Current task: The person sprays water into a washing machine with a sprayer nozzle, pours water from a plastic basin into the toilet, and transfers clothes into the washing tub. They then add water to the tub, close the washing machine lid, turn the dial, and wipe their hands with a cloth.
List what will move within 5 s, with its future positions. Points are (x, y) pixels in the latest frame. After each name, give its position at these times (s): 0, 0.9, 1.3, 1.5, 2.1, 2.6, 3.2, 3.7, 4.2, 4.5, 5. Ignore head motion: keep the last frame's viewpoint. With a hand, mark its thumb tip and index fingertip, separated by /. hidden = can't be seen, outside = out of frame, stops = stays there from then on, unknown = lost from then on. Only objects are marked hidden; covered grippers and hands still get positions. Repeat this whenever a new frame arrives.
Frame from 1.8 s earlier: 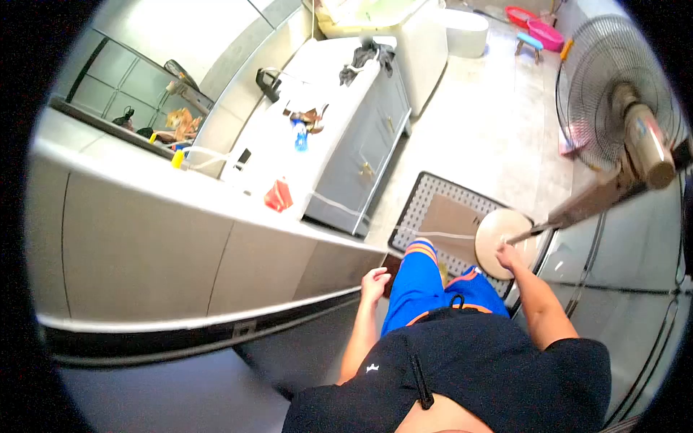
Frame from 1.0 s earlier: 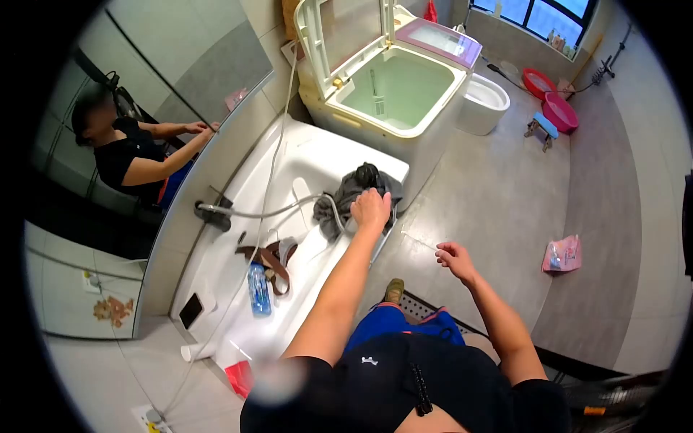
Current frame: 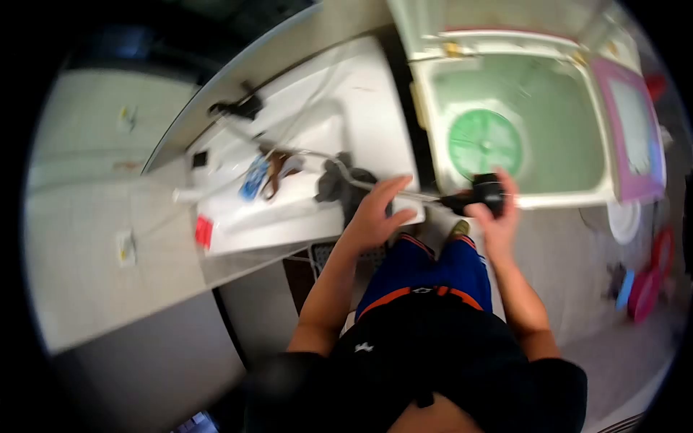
black sprayer nozzle with metal hose: (482, 196) (523, 175) (518, 171) (502, 161) (457, 147) (459, 147) (453, 155) (438, 130) (450, 135) (442, 129) (448, 133)
left hand: (410, 209)/(408, 181) (264, 96)/(253, 87) (397, 145)/(392, 123) (489, 186)/(492, 145) (484, 151)/(473, 138) (482, 149)/(468, 132) (482, 151)/(458, 138) (474, 132)/(467, 125) (491, 140)/(478, 130) (487, 137)/(474, 124) (495, 138)/(483, 120)
right hand: (468, 208)/(494, 168) (519, 164)/(537, 155) (512, 161)/(540, 145) (507, 154)/(527, 128) (587, 169)/(589, 156) (591, 165)/(592, 162) (594, 166)/(594, 165) stops

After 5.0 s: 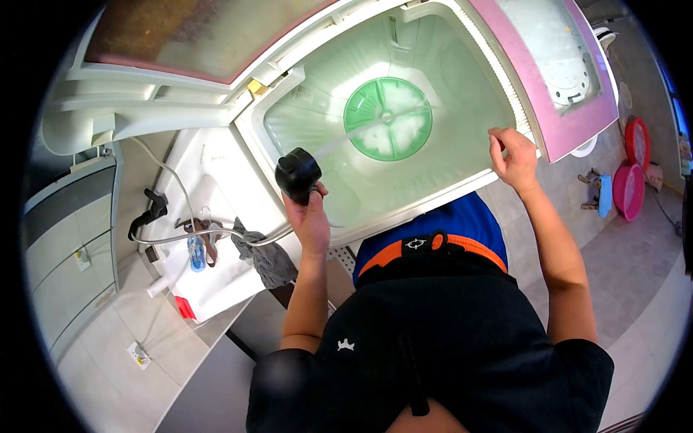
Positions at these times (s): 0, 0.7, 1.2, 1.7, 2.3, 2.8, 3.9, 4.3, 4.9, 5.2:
black sprayer nozzle with metal hose: (298, 175) (269, 183) (276, 175) (278, 162) (289, 153) (292, 121) (336, 122) (329, 109) (321, 104) (331, 104)
left hand: (316, 192)/(300, 173) (298, 193)/(284, 176) (303, 182)/(276, 169) (305, 176)/(280, 170) (309, 172)/(279, 166) (299, 139)/(277, 128) (327, 134)/(332, 130) (339, 129)/(336, 117) (345, 122)/(325, 100) (356, 123)/(333, 108)

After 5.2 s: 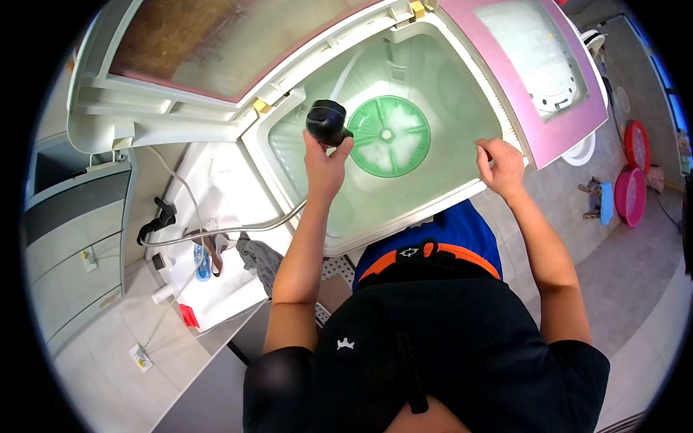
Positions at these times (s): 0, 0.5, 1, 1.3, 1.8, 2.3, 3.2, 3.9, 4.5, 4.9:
black sprayer nozzle with metal hose: (327, 122) (340, 128) (333, 126) (328, 136) (312, 141) (321, 153) (298, 157) (299, 155) (314, 152) (305, 148)
left hand: (350, 139)/(329, 126) (350, 146)/(331, 132) (329, 147)/(320, 130) (327, 160)/(315, 147) (315, 163)/(301, 150) (330, 171)/(315, 169) (310, 171)/(296, 174) (309, 168)/(301, 171) (322, 168)/(320, 172) (319, 162)/(316, 168)

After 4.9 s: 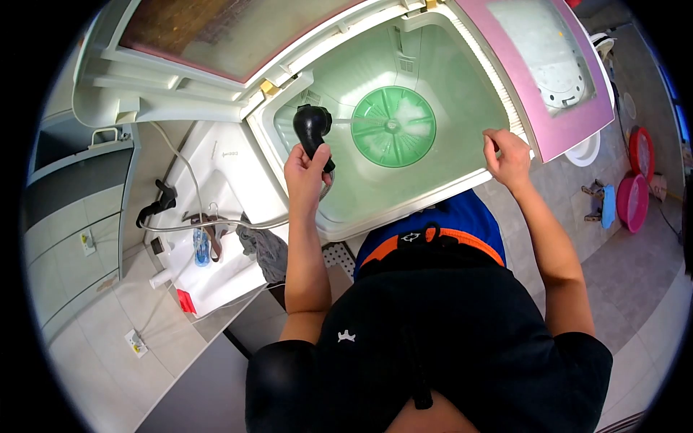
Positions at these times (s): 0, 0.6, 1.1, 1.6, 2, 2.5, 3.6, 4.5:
black sprayer nozzle with metal hose: (312, 129) (335, 128) (327, 122) (328, 122) (322, 121) (325, 119) (316, 117) (325, 111)
left hand: (325, 144)/(322, 150) (342, 145)/(338, 150) (338, 139)/(339, 142) (344, 139)/(336, 140) (343, 138)/(333, 140) (344, 139)/(336, 137) (335, 133)/(333, 133) (347, 129)/(337, 131)

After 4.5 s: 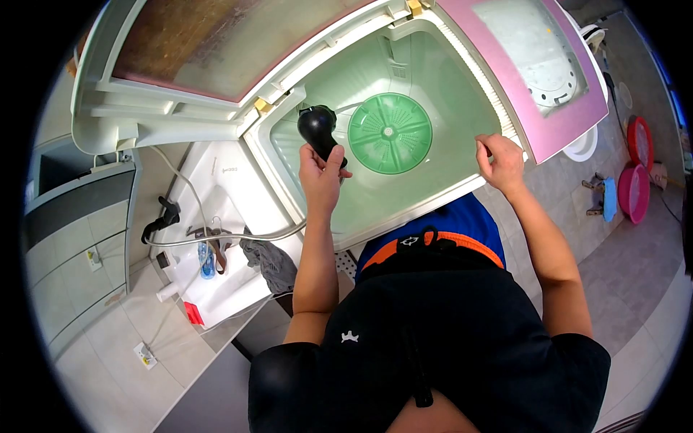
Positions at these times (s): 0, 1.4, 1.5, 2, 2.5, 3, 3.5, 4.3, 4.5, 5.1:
black sprayer nozzle with metal hose: (317, 128) (354, 143) (356, 144) (346, 143) (334, 140) (333, 139) (339, 143) (308, 133) (311, 133) (307, 142)
left hand: (339, 145)/(329, 146) (362, 164)/(354, 165) (362, 166)/(354, 166) (356, 163)/(343, 163) (349, 160)/(334, 161) (346, 158)/(336, 160) (349, 161)/(340, 164) (326, 148)/(314, 151) (331, 149)/(316, 152) (325, 158)/(313, 159)

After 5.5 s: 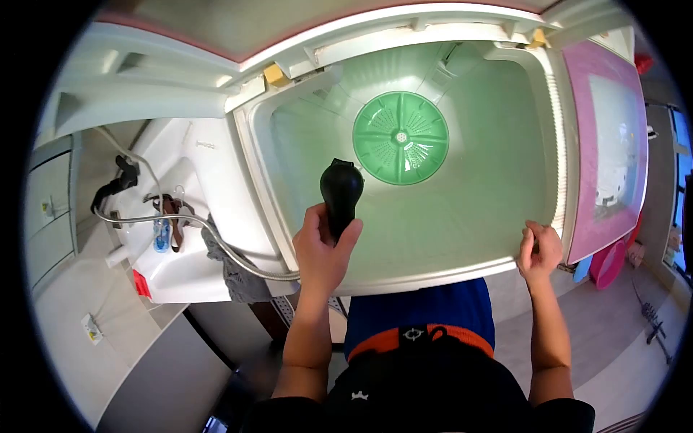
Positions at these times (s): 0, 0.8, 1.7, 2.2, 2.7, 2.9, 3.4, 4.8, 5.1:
black sprayer nozzle with metal hose: (341, 192) (372, 211) (344, 206) (349, 205) (354, 205) (363, 211) (354, 205) (356, 206) (362, 216)
left hand: (356, 220)/(335, 210) (374, 242)/(357, 222) (344, 233)/(336, 229) (348, 234)/(341, 224) (362, 232)/(345, 226) (366, 239)/(353, 233) (352, 238)/(346, 230) (361, 232)/(347, 226) (364, 237)/(348, 226)
right hand: (531, 229)/(529, 224) (427, 155)/(426, 149) (365, 111)/(363, 106) (382, 105)/(385, 103) (390, 118)/(395, 123) (393, 113)/(395, 111) (375, 104)/(374, 101) (354, 104)/(318, 151) (454, 126)/(312, 199)

